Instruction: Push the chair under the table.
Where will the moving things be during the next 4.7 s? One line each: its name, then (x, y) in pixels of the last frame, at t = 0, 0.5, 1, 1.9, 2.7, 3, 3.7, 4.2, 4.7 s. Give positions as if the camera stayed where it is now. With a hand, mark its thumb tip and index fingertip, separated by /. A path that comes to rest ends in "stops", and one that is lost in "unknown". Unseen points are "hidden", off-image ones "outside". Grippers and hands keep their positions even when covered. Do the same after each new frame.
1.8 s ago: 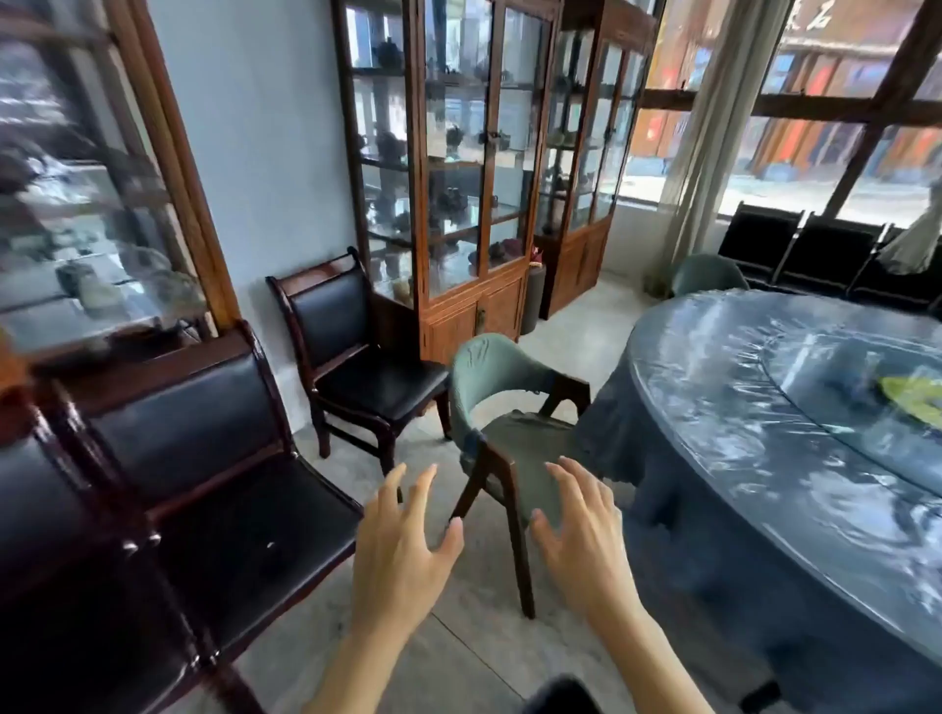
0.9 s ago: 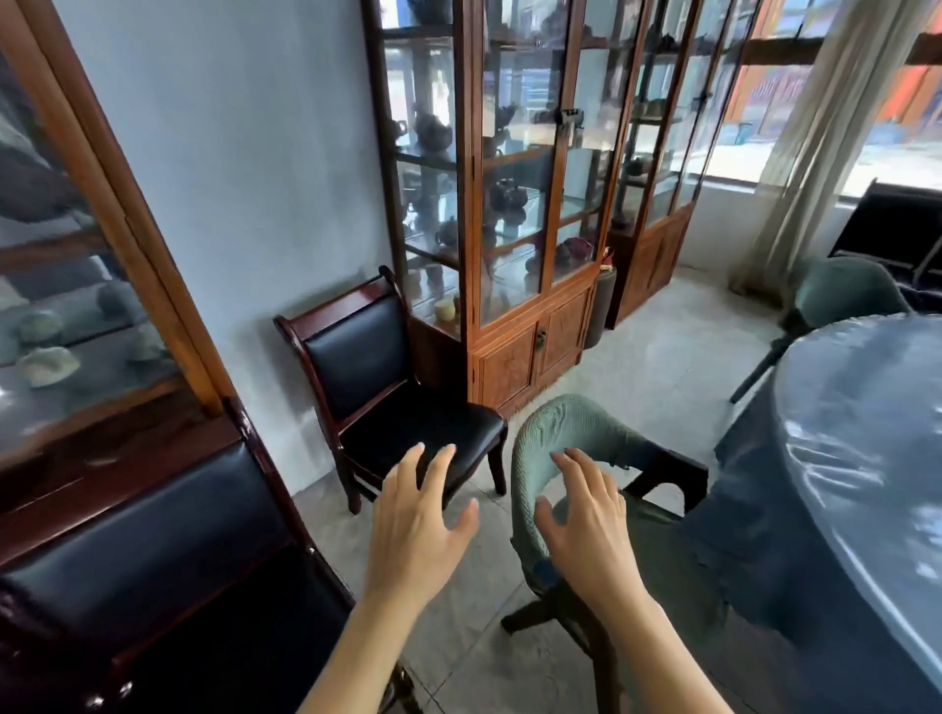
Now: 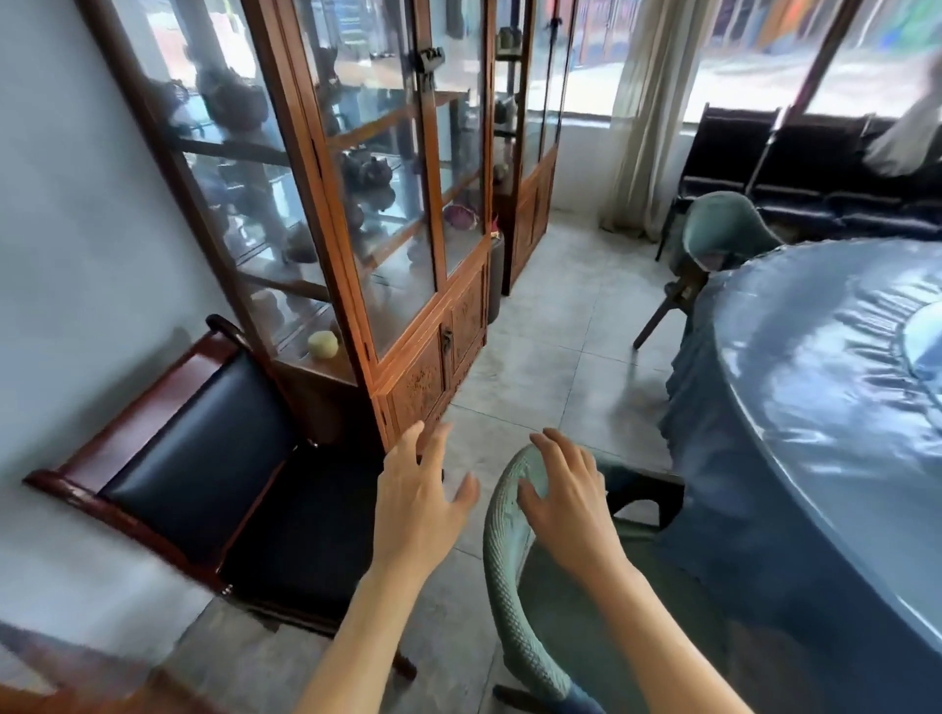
green upholstered wooden armchair: (589, 581) (589, 581) (589, 581) (589, 581) (581, 586) (582, 587) (581, 605) (592, 648) (605, 686)
left hand: (473, 471)/(446, 423) (583, 412)/(569, 369) (679, 422)/(692, 384) (621, 519)/(649, 494) (527, 482)/(545, 438) (526, 480)/(531, 460) (509, 509)/(516, 490) (506, 582)/(511, 549) (507, 657)/(508, 610)
right hand: (523, 485)/(534, 437) (624, 439)/(642, 405) (718, 456)/(760, 443) (647, 599)/(688, 616) (510, 549)/(502, 592) (503, 548)/(505, 597) (499, 601)/(509, 642) (521, 705)/outside outside

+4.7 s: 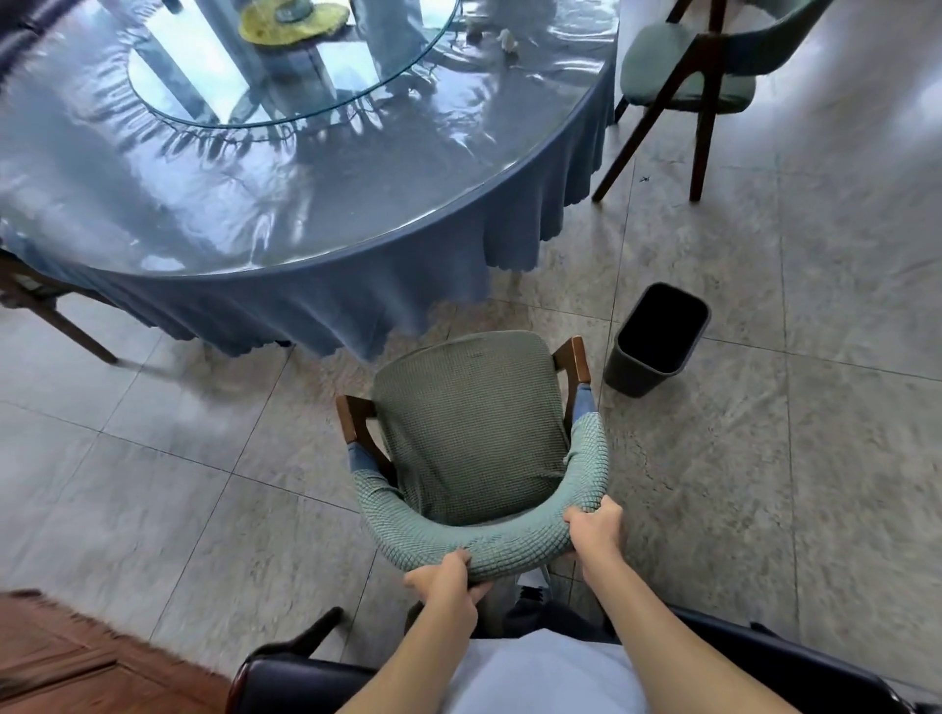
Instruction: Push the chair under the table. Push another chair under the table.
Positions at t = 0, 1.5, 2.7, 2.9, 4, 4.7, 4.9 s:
green upholstered wooden armchair: (474, 449) (437, 347) (414, 276) (409, 268) (395, 230) (348, 120) (348, 120)
left hand: (473, 560)/(430, 558) (431, 417)/(404, 421) (396, 289)/(368, 314) (388, 277)/(359, 308) (355, 253)/(336, 254) (273, 51)/(226, 21) (243, 15)/outside
right hand: (566, 515)/(574, 506) (515, 381)/(518, 370) (462, 265)/(483, 266) (453, 251)/(476, 253) (441, 211)/(448, 208) (327, 38)/outside outside

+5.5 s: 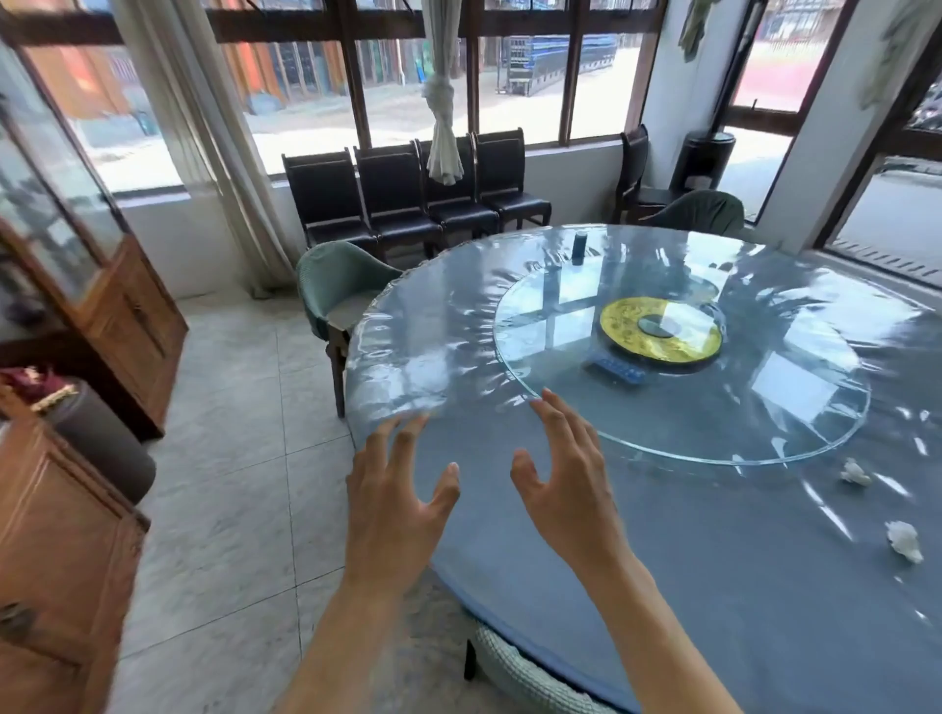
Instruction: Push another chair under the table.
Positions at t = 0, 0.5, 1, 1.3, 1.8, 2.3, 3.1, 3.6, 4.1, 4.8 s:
left hand: (452, 468)/(426, 414) (259, 382)/(242, 351) (190, 324)/(169, 300) (203, 275)/(185, 257) (182, 234)/(167, 224) (164, 200)/(155, 190) (214, 162)/(211, 155) (256, 155)/(259, 147) (292, 157)/(299, 147) (312, 169)/(328, 167)
right hand: (522, 453)/(534, 402) (324, 374)/(333, 332) (238, 318)/(243, 288) (240, 276)/(244, 252) (217, 238)/(218, 221) (194, 203)/(197, 189) (234, 165)/(239, 155) (270, 157)/(278, 148) (299, 160)/(310, 153) (305, 176)/(315, 178)

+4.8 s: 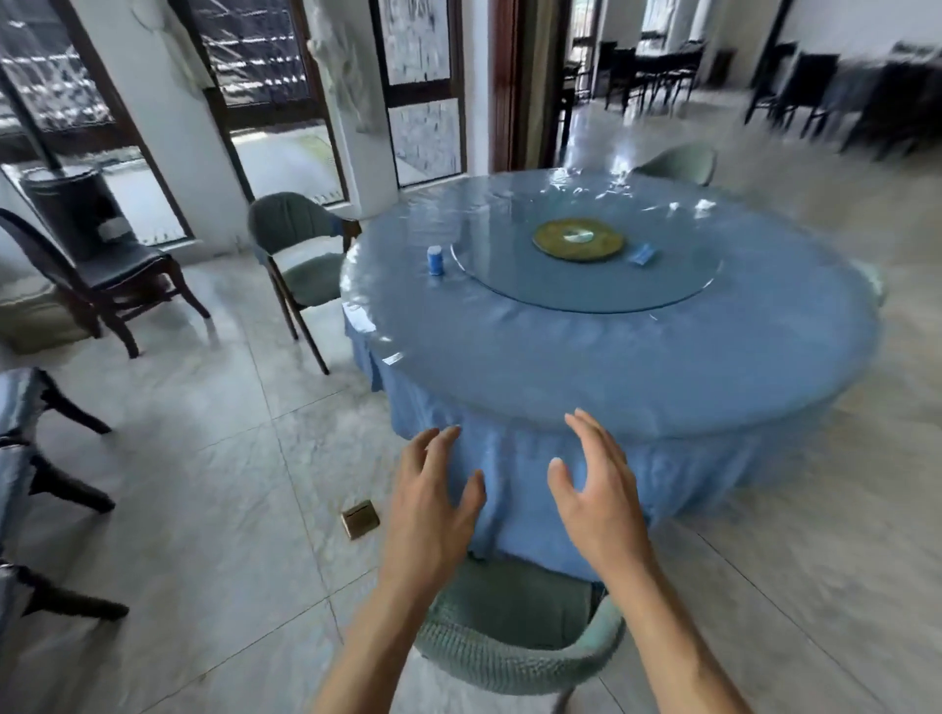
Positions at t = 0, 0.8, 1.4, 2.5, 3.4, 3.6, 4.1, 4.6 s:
green upholstered wooden armchair: (518, 618) (518, 618) (493, 606) (488, 607) (508, 553) (515, 538) (527, 515) (535, 506)
left hand: (480, 473)/(457, 431) (443, 507)/(432, 471) (427, 621)/(402, 593) (419, 609)/(405, 586) (454, 532)/(440, 516) (463, 512)/(451, 497) (481, 476)/(468, 461) (498, 455)/(485, 445)
right hand: (555, 464)/(564, 425) (553, 533)/(577, 508) (523, 657)/(540, 665) (517, 651)/(534, 649) (540, 562)/(554, 564) (547, 541)/(561, 542) (559, 501)/(570, 507) (574, 477)/(583, 481)

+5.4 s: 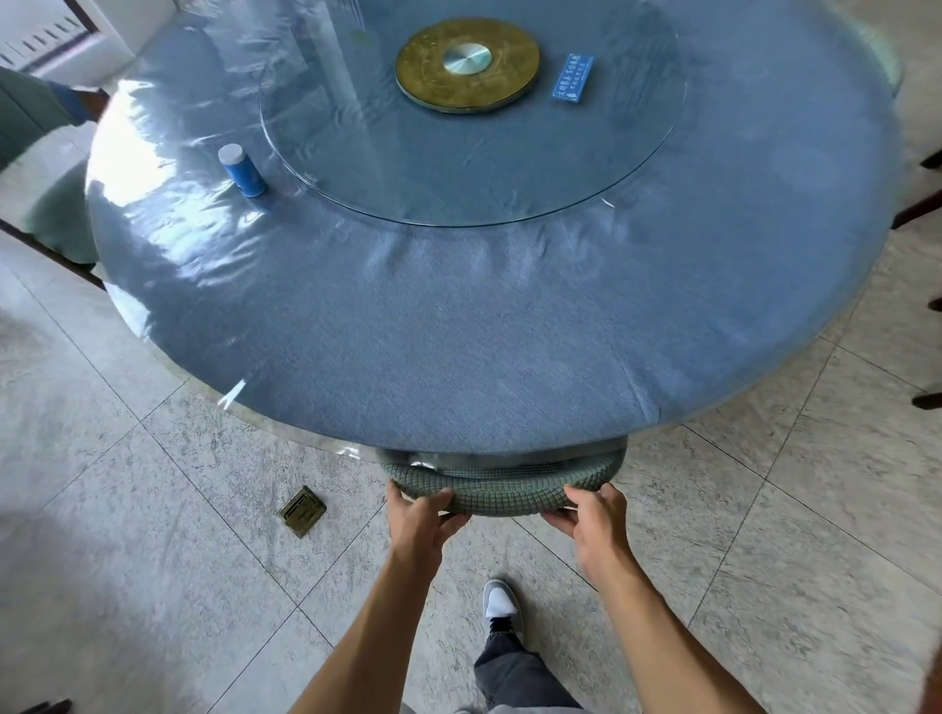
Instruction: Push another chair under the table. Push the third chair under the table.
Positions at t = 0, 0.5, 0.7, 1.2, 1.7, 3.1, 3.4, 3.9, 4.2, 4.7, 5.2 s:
green upholstered wooden armchair: (503, 484) (507, 474) (507, 474) (509, 476) (477, 441) stops
left hand: (449, 499)/(426, 478) (454, 475)/(431, 462) (455, 476)/(428, 462) (453, 484)/(420, 465) (454, 400)/(414, 349) outside outside outside outside outside outside
right hand: (564, 491)/(567, 479) (567, 468)/(572, 462) (567, 467)/(571, 462) (585, 478)/(597, 464) (575, 400)/(593, 353) (95, 290)/(75, 163) outside outside outside outside outside

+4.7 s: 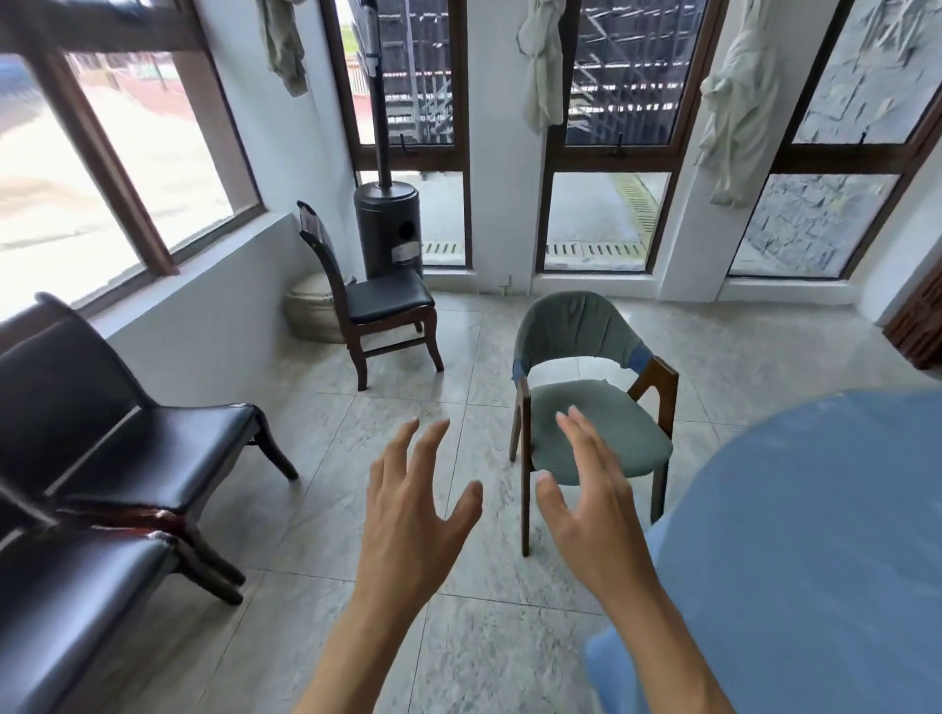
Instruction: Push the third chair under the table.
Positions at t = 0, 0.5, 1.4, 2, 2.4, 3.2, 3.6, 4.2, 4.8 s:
green upholstered wooden armchair: (589, 400) (589, 400) (589, 400) (589, 400) (589, 400) (589, 400) (589, 400) (589, 400) (576, 377)
left hand: (478, 485)/(447, 420) (409, 321)/(391, 284) (437, 213)/(428, 193) (456, 180)/(451, 163) (491, 171)/(491, 155) (618, 179)/(633, 163) (638, 194)/(660, 179) (611, 216)/(632, 213) (584, 287)/(611, 293)
right hand: (541, 468)/(553, 413) (443, 306)/(456, 276) (466, 209)/(475, 191) (479, 181)/(488, 167) (510, 173)/(521, 161) (627, 186)/(647, 177) (620, 207)/(635, 200) (582, 221)/(585, 220) (546, 297)/(534, 307)

